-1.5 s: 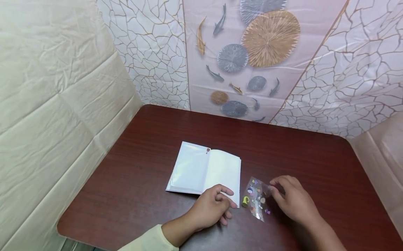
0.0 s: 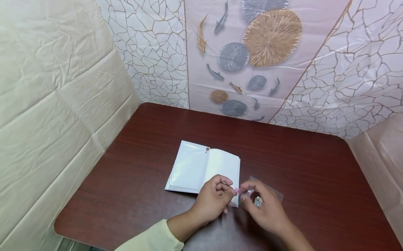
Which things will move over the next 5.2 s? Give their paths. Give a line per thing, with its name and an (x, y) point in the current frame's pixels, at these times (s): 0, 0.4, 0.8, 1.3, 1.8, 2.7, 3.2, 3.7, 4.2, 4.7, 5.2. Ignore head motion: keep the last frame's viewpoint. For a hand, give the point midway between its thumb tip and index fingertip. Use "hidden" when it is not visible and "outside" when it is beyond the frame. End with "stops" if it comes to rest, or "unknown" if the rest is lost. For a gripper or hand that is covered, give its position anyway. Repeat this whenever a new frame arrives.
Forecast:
small pink sticker: (237, 190) (237, 190) (236, 186) (242, 171) (240, 163) (239, 158) stops
left hand: (237, 188) (237, 187) (235, 185) (232, 188) (229, 190) (227, 192) stops
right hand: (245, 191) (242, 191) (242, 187) (246, 172) (245, 163) (243, 157) (242, 159) (242, 160) (244, 161) (240, 162) (243, 162)

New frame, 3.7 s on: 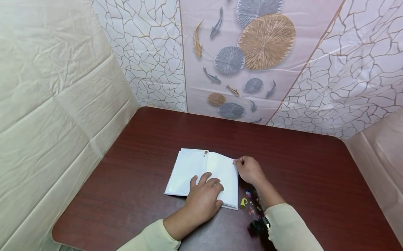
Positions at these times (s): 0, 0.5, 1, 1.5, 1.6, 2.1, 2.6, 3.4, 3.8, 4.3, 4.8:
left hand: (225, 195) (225, 196) (225, 196) (225, 197) (225, 197) (224, 197) (224, 192) (219, 187) (212, 174) stops
right hand: (240, 162) (242, 163) (238, 164) (241, 164) (245, 162) (250, 170) (248, 179) (223, 183) (213, 180) (208, 183) (207, 186)

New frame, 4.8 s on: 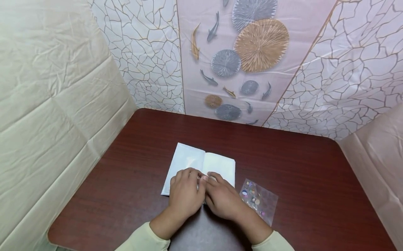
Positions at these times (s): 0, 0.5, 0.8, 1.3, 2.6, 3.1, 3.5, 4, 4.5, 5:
left hand: (207, 176) (207, 175) (206, 173) (209, 175) (205, 160) (204, 160) (201, 159) (207, 167) (213, 177) (217, 182)
right hand: (204, 185) (207, 186) (209, 184) (211, 183) (203, 190) (205, 189) (209, 185) (214, 182) (223, 181) (231, 181)

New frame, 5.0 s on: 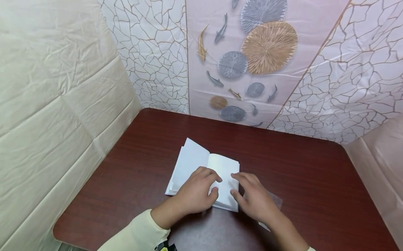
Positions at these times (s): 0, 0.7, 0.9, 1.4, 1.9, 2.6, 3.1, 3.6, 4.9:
clear plastic sticker sheet: (269, 203) (269, 203) (256, 201) (256, 202) (257, 203) (259, 198) (250, 200) (241, 201) (241, 202)
left hand: (222, 184) (228, 195) (229, 197) (231, 200) (232, 202) (234, 201) (240, 190) (242, 197) (238, 200)
right hand: (235, 182) (251, 188) (256, 189) (265, 193) (267, 199) (265, 197) (255, 198) (248, 199) (252, 186)

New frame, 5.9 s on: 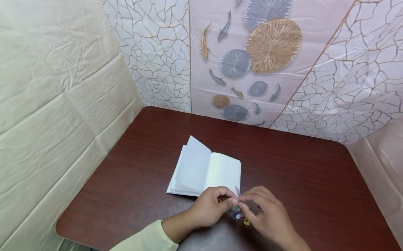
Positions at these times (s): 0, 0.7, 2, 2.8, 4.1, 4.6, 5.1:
clear plastic sticker sheet: (239, 208) (238, 215) (243, 204) (253, 198) (260, 196) (255, 193) (257, 193)
left hand: (242, 201) (244, 206) (234, 196) (235, 196) (234, 197) (244, 199) (247, 204)
right hand: (242, 201) (246, 207) (259, 197) (271, 192) (279, 194) (269, 192) (254, 204)

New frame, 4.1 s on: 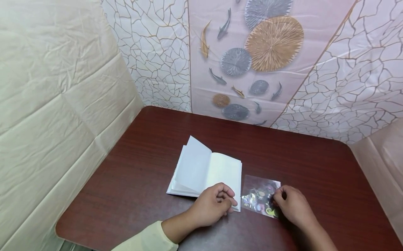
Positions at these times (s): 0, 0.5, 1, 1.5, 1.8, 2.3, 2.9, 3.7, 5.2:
small pale sticker: hidden hidden hidden hidden (244, 209) (240, 204) (238, 201) (238, 198) (224, 164)
left hand: (235, 198) (245, 200) (248, 205) (245, 208) (245, 212) (241, 204) (240, 202) (239, 200) (219, 186)
right hand: (280, 194) (270, 193) (255, 206) (253, 208) (252, 209) (247, 202) (244, 203) (244, 201) (230, 164)

